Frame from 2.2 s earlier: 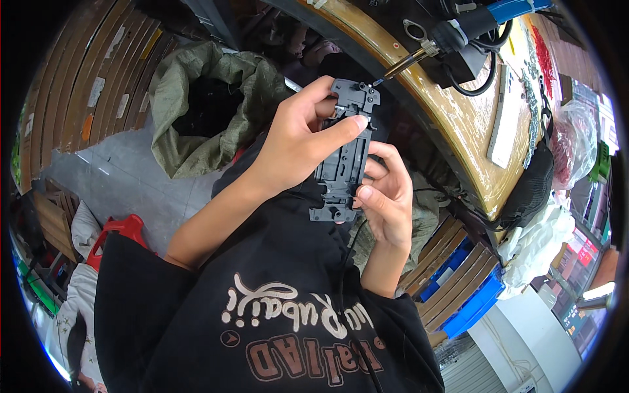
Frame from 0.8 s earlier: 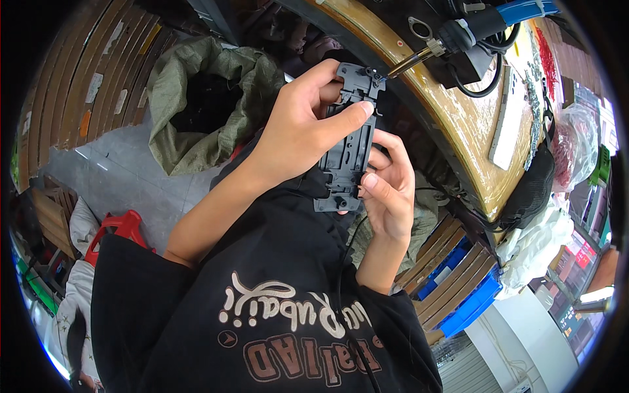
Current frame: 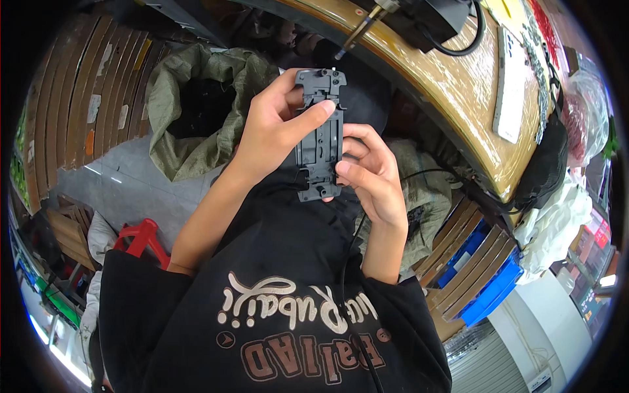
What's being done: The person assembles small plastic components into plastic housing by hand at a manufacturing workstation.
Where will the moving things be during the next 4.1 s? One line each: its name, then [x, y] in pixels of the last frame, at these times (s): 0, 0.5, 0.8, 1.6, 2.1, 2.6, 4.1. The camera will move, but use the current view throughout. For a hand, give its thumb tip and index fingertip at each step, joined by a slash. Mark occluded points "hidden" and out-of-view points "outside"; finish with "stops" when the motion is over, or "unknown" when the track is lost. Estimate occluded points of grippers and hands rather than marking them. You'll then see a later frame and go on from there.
black plastic toy car chassis: [319, 136] [344, 170] [415, 221] hidden hidden hidden hidden
left hand: [329, 106]/[325, 84] [358, 150]/[355, 110] [341, 159]/[343, 130] [308, 129]/[313, 118] outside unknown
right hand: [339, 164]/[337, 131] [360, 192]/[359, 167] [421, 235]/[426, 224] [531, 123]/[535, 121] [534, 106]/[536, 105] [531, 136]/[533, 130] [402, 202]/[414, 200]

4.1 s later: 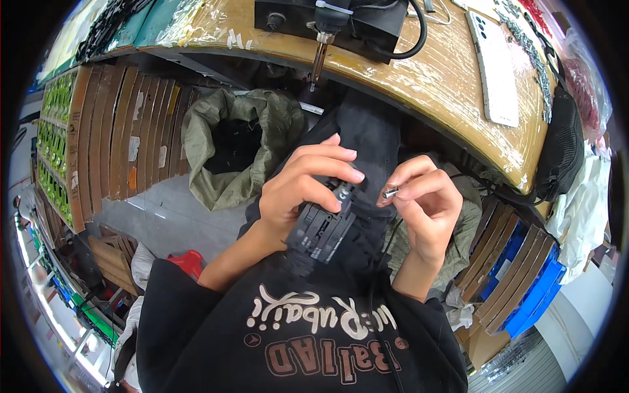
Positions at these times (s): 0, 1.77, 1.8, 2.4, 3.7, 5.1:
black plastic toy car chassis: [322, 224] [285, 193] [285, 194] [298, 217] [304, 159] [311, 149]
small silver exhaust piece: [391, 193] [367, 211] [366, 210] [376, 203] [307, 97] [315, 87]
left hand: [346, 215]/[337, 204] [335, 214]/[332, 167] [336, 213]/[330, 165] [357, 225]/[345, 193] [310, 127]/[306, 109] [319, 119]/[312, 96]
right hand: [395, 202]/[401, 198] [369, 219]/[384, 210] [369, 219]/[384, 210] [375, 211]/[389, 201] [332, 201]/[331, 159] [333, 191]/[337, 148]

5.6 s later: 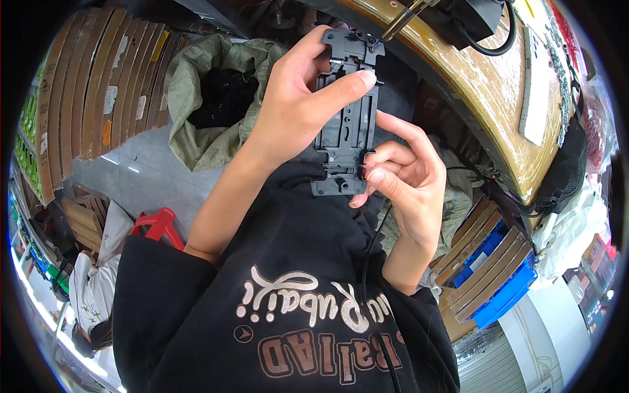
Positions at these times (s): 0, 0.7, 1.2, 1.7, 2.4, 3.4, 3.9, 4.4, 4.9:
black plastic toy car chassis: [348, 114] [341, 121] [406, 182] [421, 220] hidden hidden hidden hidden hidden
black plastic toy car chassis: hidden hidden hidden hidden hidden hidden hidden [415, 164] [406, 177]
small silver exhaust piece: hidden hidden hidden hidden hidden hidden hidden [498, 182] [482, 199]
left hand: [370, 80]/[366, 52] [366, 90]/[359, 61] [350, 134]/[352, 120] [370, 142]/[368, 133] [334, 252]/[374, 223] unknown
right hand: [370, 173]/[376, 117] [363, 176]/[368, 127] [405, 215]/[417, 190] [420, 232]/[425, 231] [559, 110]/[560, 106] [557, 113]/[562, 107] [562, 110]/[563, 110] [495, 190]/[512, 186] [479, 212]/[492, 204]

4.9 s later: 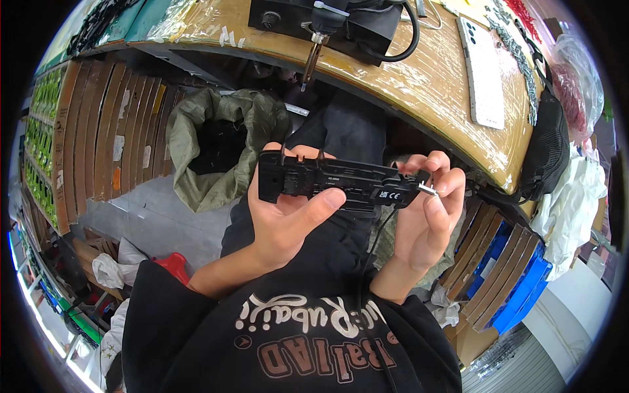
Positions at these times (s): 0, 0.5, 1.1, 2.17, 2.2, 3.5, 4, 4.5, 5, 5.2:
black plastic toy car chassis: [342, 184] [330, 192] [320, 194] [314, 239] [317, 236] [308, 158] [309, 156] [306, 153] stops
small silver exhaust piece: [428, 190] [418, 190] [410, 195] [384, 209] [382, 206] [307, 93] [308, 91] [306, 90] [307, 85] [305, 83]
left hand: [339, 202]/[302, 166] [327, 207]/[284, 181] [319, 210]/[271, 182] [337, 224]/[370, 217] [341, 220]/[368, 203] [318, 135]/[308, 112] unknown
right hand: [426, 201]/[441, 192] [423, 198]/[430, 188] [413, 201]/[425, 194] [382, 209]/[396, 194] [379, 200]/[393, 180] [334, 192]/[330, 156] [332, 189]/[328, 153] [329, 185]/[325, 152] [330, 183]/[328, 148] [330, 181]/[327, 146]

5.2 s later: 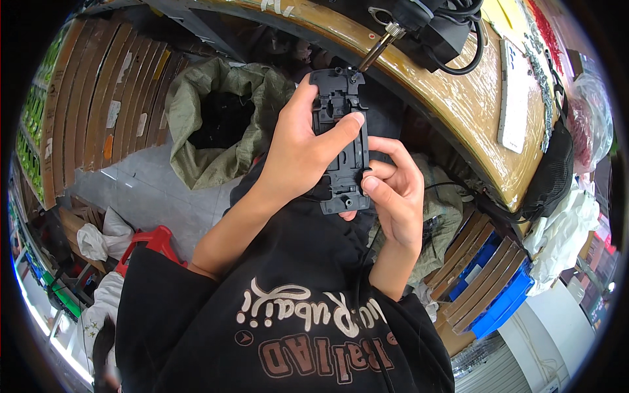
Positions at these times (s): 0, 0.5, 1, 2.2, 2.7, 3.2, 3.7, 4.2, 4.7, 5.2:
black plastic toy car chassis: [341, 142] [341, 142] [352, 158] hidden hidden hidden hidden hidden hidden hidden
small silver exhaust piece: [353, 72] [353, 72] [365, 100] hidden hidden hidden hidden hidden hidden hidden
small silver exhaust piece: hidden hidden hidden hidden hidden hidden [532, 74] [481, 77] [482, 69] [484, 94]
left hand: [359, 119]/[349, 96] [358, 118]/[351, 94] [367, 142]/[363, 116] [354, 189]/[362, 176] unknown
right hand: [363, 181]/[362, 143] [364, 179]/[364, 140] [367, 190]/[367, 162] [518, 184]/[526, 175] [533, 85]/[537, 76] [538, 80]/[539, 78] [541, 85]/[545, 84] [488, 98]/[485, 75] [487, 79]/[489, 72] [489, 96]/[493, 97]

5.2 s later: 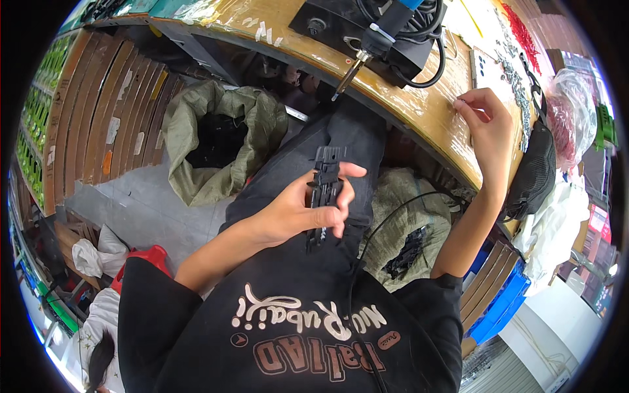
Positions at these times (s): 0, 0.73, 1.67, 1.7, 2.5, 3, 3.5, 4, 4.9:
black plastic toy car chassis: [323, 196] [316, 188] [307, 242] [307, 243] [321, 246] [325, 245] [327, 200] [327, 154] [325, 146]
small silver exhaust piece: [456, 102] [405, 216] [391, 220] [391, 220] [399, 221] [375, 180] [355, 149] [338, 99] [340, 94]
left hand: [342, 209]/[362, 173] [329, 201]/[293, 111] [352, 252]/[344, 199] [349, 252]/[347, 203] [375, 261]/[362, 176] [354, 199]/[375, 229] [340, 191]/[349, 160] [337, 141]/[337, 116] [336, 136]/[334, 109]
right hand: [460, 103]/[465, 104] [396, 231]/[416, 214] [392, 224]/[405, 219] [392, 224]/[405, 220] [394, 227]/[409, 218] [389, 257]/[407, 240] [373, 188]/[386, 154] [337, 193]/[340, 159] [335, 182]/[340, 152]

